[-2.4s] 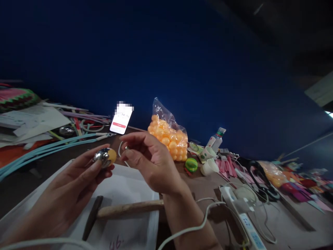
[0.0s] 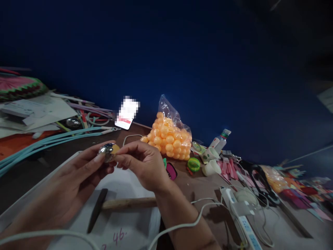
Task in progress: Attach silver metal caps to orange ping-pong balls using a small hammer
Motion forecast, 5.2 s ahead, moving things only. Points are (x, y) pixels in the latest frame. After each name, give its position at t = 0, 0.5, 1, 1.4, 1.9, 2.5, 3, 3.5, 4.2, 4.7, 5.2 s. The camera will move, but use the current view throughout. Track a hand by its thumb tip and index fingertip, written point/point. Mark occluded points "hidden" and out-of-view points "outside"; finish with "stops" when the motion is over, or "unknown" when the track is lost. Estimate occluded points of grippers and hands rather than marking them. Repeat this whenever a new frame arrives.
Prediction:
right hand: (108, 161)/(118, 155) (110, 158)/(120, 154) (111, 155)/(120, 154) (113, 153)/(120, 155) (113, 154)/(119, 155) stops

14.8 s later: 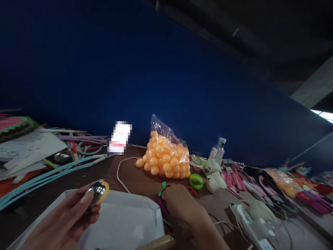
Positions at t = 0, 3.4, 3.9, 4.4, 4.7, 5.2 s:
right hand: (168, 200)/(167, 205) (171, 194)/(168, 197) (144, 198)/(139, 191) (125, 189)/(124, 186) (114, 196)/(116, 188) (113, 204)/(119, 194)

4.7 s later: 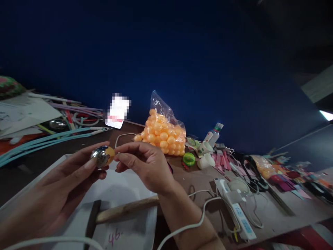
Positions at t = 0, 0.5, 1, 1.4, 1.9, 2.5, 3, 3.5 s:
left hand: (98, 162)/(99, 147) (99, 166)/(101, 149) (103, 166)/(106, 146) (103, 166)/(106, 146) (102, 168)/(105, 147) (103, 167)/(107, 147) (103, 168)/(107, 148) (103, 168)/(109, 149)
right hand: (114, 155)/(115, 151) (113, 161)/(119, 156) (116, 162)/(115, 158) (116, 160)/(118, 160) (114, 161)/(118, 162) (115, 162)/(117, 162) (114, 160)/(117, 162) (112, 162)/(118, 159)

